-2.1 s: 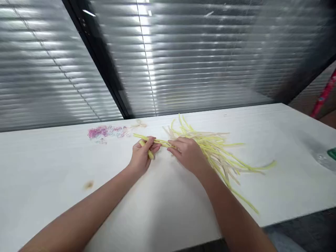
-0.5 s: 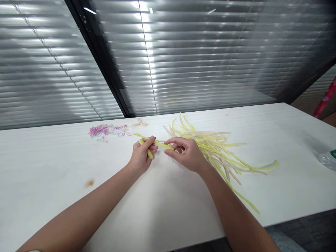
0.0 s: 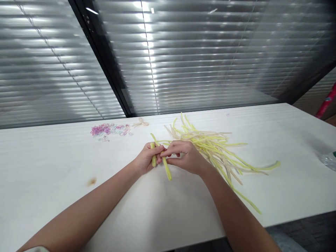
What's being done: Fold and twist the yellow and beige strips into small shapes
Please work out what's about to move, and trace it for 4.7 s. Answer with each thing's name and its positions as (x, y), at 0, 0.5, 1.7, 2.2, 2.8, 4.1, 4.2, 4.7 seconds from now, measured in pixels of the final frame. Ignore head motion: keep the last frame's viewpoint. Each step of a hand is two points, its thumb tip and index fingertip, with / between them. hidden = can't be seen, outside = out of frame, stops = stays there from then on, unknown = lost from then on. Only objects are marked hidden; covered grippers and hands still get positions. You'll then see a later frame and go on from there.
yellow pipe cleaner: (165, 162) (159, 158) (163, 144) (160, 144) (160, 143) (157, 142) (158, 140) hidden
folded yellow pipe cleaner: (154, 155) (155, 156) (157, 157) (156, 155) (156, 154) (159, 159) (157, 160) (159, 164)
left hand: (166, 147)/(163, 154) (167, 146)/(167, 154) (169, 149)/(169, 154) (164, 143)/(166, 148) (163, 143)/(166, 148) (163, 142)/(168, 145) (163, 141)/(167, 146) (168, 149)/(168, 156)
right hand: (166, 160)/(160, 158) (164, 156)/(164, 158) (168, 156)/(175, 161) (168, 149)/(170, 154) (165, 153)/(163, 162) (166, 151)/(165, 161) (164, 152)/(166, 161) (167, 146)/(165, 138)

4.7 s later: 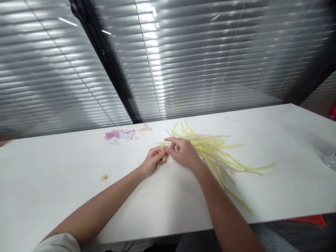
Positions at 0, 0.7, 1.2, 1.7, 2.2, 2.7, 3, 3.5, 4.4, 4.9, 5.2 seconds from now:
left hand: (166, 150)/(167, 157) (169, 160)/(164, 139) (165, 160)/(162, 144) (163, 159)/(162, 151) (154, 161)/(155, 158) (17, 192)/(19, 191) (95, 156)/(89, 154) (178, 142)/(176, 141) (167, 143)/(173, 142) (160, 138)/(162, 137) (160, 138)/(161, 136)
right hand: (165, 148)/(164, 141) (164, 154)/(162, 154) (163, 157)/(158, 156) (168, 151)/(165, 151) (164, 156)/(162, 147) (165, 155)/(164, 146) (173, 146)/(171, 141) (197, 136)/(195, 132) (203, 131)/(196, 131) (212, 132)/(211, 127) (209, 131)/(228, 133)

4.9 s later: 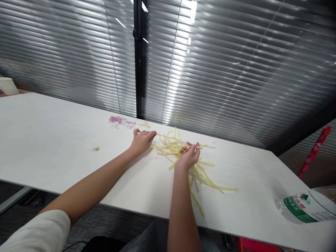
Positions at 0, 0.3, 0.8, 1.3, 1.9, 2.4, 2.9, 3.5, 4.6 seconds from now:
beige pipe cleaner: (181, 143) (178, 145) (176, 146) (167, 145) (161, 141) (157, 140) (156, 140) (154, 138) (160, 135)
left hand: (154, 135)/(155, 136) (154, 135)/(156, 135) (158, 140)/(161, 137) (160, 139)/(159, 137) (161, 139)/(161, 138) (154, 129)/(152, 129) (152, 129)/(151, 129) (152, 129)/(150, 129) (159, 134)/(159, 135)
right hand: (195, 145)/(197, 143) (193, 144)/(209, 152) (183, 141)/(191, 138) (169, 142)/(170, 137) (162, 146)/(160, 141) (157, 148)/(162, 138) (162, 146)/(162, 142) (163, 145)/(159, 143) (169, 144)/(167, 143)

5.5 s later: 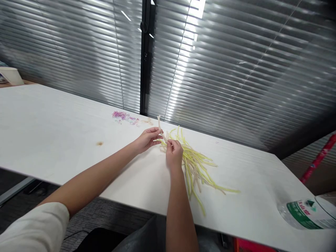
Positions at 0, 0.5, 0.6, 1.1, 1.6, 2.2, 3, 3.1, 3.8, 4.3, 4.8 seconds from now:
beige pipe cleaner: (162, 134) (162, 134) (162, 134) (164, 139) (166, 139) (166, 144) (166, 146) (165, 147) (168, 146) stops
left hand: (161, 131)/(162, 132) (159, 128)/(159, 131) (160, 128)/(159, 132) (166, 136)/(163, 140) (167, 142)/(164, 147) (167, 150)/(163, 153) (162, 153)/(161, 156) (160, 155)/(160, 156) (169, 150)/(169, 153) (170, 147)/(167, 152) (168, 148)/(166, 151)
right hand: (169, 143)/(165, 142) (169, 142)/(166, 143) (170, 142)/(167, 141) (177, 140)/(176, 138) (174, 140)/(172, 137) (173, 140)/(172, 137) (169, 140)/(174, 135) (168, 141)/(173, 135) (170, 141)/(173, 136) (170, 138)/(171, 134) (170, 139)/(168, 140)

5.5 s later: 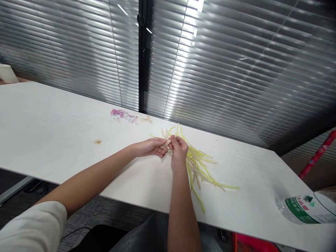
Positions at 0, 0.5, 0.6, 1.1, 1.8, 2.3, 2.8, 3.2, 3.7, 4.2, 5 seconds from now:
beige pipe cleaner: (168, 143) (169, 144) (169, 144) (169, 144) (161, 161) stops
beige pipe cleaner: hidden hidden hidden hidden hidden hidden (176, 145) (177, 143) (183, 133) (185, 134) (181, 138)
left hand: (169, 141)/(168, 150) (171, 146)/(166, 152) (171, 147)/(164, 152) (170, 146)/(168, 151) (156, 155)/(165, 156) (163, 148)/(166, 146) (164, 142)/(164, 145) (164, 136)/(163, 140) (163, 132)/(161, 135) (162, 130)/(161, 132) (154, 127)/(153, 129)
right hand: (172, 135)/(170, 139) (172, 136)/(173, 138) (172, 136)/(173, 139) (176, 135)/(176, 137) (190, 144)/(191, 144) (187, 144)/(191, 143) (185, 141)/(187, 139) (166, 141)/(164, 145) (171, 141)/(173, 136) (180, 140)/(189, 137) (193, 142)/(198, 142)

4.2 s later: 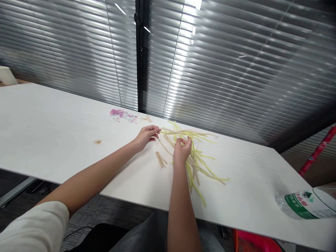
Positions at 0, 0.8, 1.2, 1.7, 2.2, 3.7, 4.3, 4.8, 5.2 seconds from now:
beige pipe cleaner: (184, 133) (181, 136) (174, 115) (178, 125) (184, 134) (155, 134) (155, 133) (160, 131) (163, 127)
left hand: (161, 129)/(160, 132) (153, 126)/(153, 128) (143, 124)/(143, 124) (148, 126)/(148, 127) (153, 129)/(152, 131) (150, 118)/(148, 123) (149, 118)/(147, 122) (152, 119)/(150, 123) (156, 121)/(155, 122)
right hand: (179, 139)/(188, 136) (192, 140)/(198, 141) (188, 141)/(188, 142) (186, 136)/(186, 134) (184, 134)/(185, 131) (160, 141)/(161, 135) (161, 141)/(161, 138) (170, 138)/(168, 138) (172, 137)/(170, 136)

